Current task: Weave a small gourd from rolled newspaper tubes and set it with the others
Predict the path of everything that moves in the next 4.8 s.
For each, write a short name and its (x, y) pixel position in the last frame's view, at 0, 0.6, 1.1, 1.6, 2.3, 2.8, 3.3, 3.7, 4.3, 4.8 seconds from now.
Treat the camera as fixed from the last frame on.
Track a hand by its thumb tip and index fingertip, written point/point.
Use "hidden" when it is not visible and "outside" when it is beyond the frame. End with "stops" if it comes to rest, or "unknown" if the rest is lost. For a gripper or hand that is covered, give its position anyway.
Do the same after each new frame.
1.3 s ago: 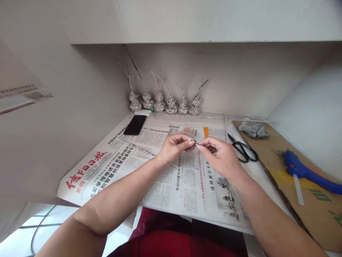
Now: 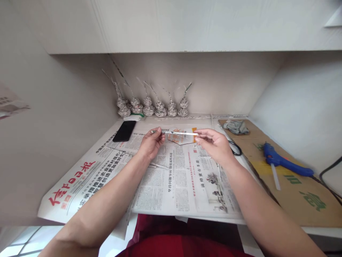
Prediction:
short rolled newspaper tube: (178, 133) (184, 138) (188, 138) (188, 144) (185, 144) (190, 142) (196, 138) (205, 133) (218, 142) (220, 148)
long rolled newspaper tube: (134, 156) (134, 156) (134, 156) (136, 162) (127, 158) (125, 139) (123, 139) (140, 141) (162, 135) (159, 131)
left hand: (162, 129)/(159, 130) (169, 134)/(167, 134) (172, 135)/(169, 136) (161, 169)/(163, 162) (164, 168)/(162, 163) (161, 128)/(162, 127) (161, 128)/(163, 125) (176, 140)/(177, 135) (179, 146)/(182, 141) (179, 146)/(183, 146)
right hand: (196, 138)/(195, 133) (193, 139)/(192, 136) (194, 137)/(195, 136) (198, 144)/(198, 144) (188, 138)/(189, 136) (161, 147)/(163, 147) (157, 161)/(159, 163) (198, 134)/(201, 134) (203, 146)/(204, 140) (200, 151)/(202, 143)

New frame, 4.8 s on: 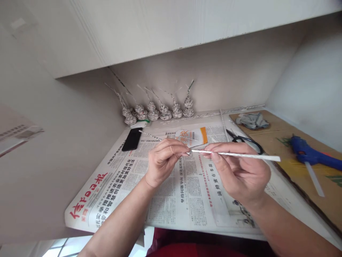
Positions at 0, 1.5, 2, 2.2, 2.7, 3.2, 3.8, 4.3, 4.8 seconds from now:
short rolled newspaper tube: (235, 155) (229, 168) (228, 170) (227, 172) (226, 173) (235, 157) (197, 155) stops
long rolled newspaper tube: (162, 141) (173, 143) (173, 143) (173, 143) (173, 143) (173, 143) (171, 142) (168, 140) (166, 140)
right hand: (211, 159)/(213, 150) (207, 166)/(207, 159) (208, 167)/(206, 162) (208, 167)/(204, 163) (209, 165)/(203, 164) (216, 158)/(211, 149) (203, 158)/(192, 148) stops

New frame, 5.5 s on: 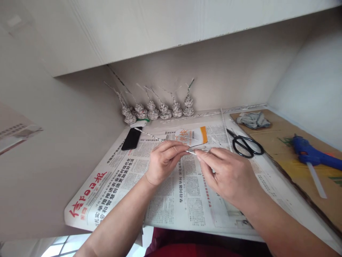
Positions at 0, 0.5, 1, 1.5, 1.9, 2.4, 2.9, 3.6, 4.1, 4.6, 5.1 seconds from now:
short rolled newspaper tube: (199, 155) (196, 155) (196, 156) (196, 155) (196, 151) (195, 155) (195, 158) (194, 156) (193, 155) stops
long rolled newspaper tube: (160, 140) (160, 141) (161, 142) (161, 142) (161, 139) (172, 140) (174, 140) (175, 140) (172, 139) stops
left hand: (187, 153)/(190, 148) (188, 154)/(191, 150) (191, 156)/(193, 152) (189, 155)/(193, 152) (187, 151)/(189, 148) (188, 154)/(187, 150) (187, 156)/(187, 153) (193, 157)/(189, 155) (192, 155)/(187, 154) stops
right hand: (204, 158)/(196, 153) (201, 158)/(197, 157) (200, 156)/(198, 160) (199, 156)/(197, 160) (199, 153)/(194, 152) (200, 157)/(192, 154) (201, 160)/(191, 157) (200, 157)/(192, 154) (199, 158)/(190, 153) stops

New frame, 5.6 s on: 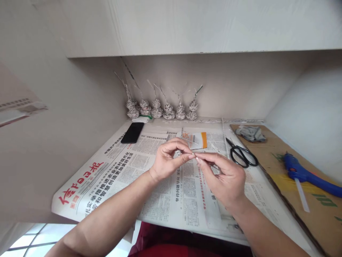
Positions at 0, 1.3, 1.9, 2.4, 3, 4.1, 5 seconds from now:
long rolled newspaper tube: (181, 138) (180, 141) (180, 140) (183, 141) (180, 141) (167, 138) (166, 142)
left hand: (195, 157)/(192, 156) (197, 158)/(192, 156) (197, 157)/(191, 157) (196, 156)/(195, 156) (196, 158)/(195, 157) (190, 152)/(197, 146) (191, 152)/(194, 147)

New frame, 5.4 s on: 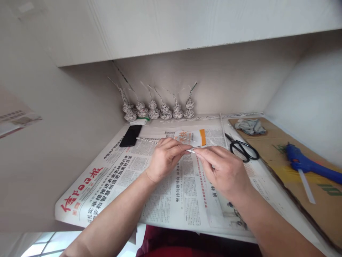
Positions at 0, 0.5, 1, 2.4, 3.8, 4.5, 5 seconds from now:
short rolled newspaper tube: (195, 152) (195, 155) (196, 156) (198, 156) (197, 157) (194, 164) (206, 152)
long rolled newspaper tube: (159, 143) (159, 150) (158, 151) (156, 152) (154, 150) (149, 151) (153, 151)
left hand: (189, 152)/(191, 147) (191, 156)/(194, 152) (192, 157)/(193, 154) (191, 157)/(193, 155) (189, 155)/(189, 155) (185, 151)/(187, 149) (185, 150)/(185, 148)
right hand: (203, 155)/(193, 152) (200, 155)/(195, 156) (201, 155)/(196, 158) (200, 157)/(197, 161) (199, 157)/(194, 159) (192, 164)/(188, 165) (247, 158)/(240, 152)

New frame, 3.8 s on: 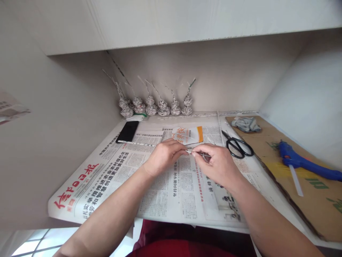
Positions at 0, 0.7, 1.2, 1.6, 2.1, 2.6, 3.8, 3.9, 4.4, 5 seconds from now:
short rolled newspaper tube: (194, 153) (191, 160) (203, 148) stops
long rolled newspaper tube: (152, 146) (147, 147) (151, 146) (148, 145) (151, 146) (158, 148) (158, 148) (158, 148) (155, 146) (146, 144)
blue hot glue gun: (292, 157) (292, 157) (292, 157) (293, 159) (283, 167) (261, 186) (251, 178) (251, 178) (245, 175) (284, 165)
left hand: (187, 151)/(187, 152) (183, 147)/(185, 145) (183, 147)/(183, 145) (182, 149)/(184, 145) (182, 152)/(185, 147) (186, 158)/(189, 151) (190, 158)/(192, 154) (190, 158)/(192, 154) (186, 151)/(187, 149) (179, 142)/(181, 139)
right hand: (196, 153)/(192, 156) (190, 160)/(186, 161) (243, 154)/(236, 148) (310, 168)/(307, 156) unknown

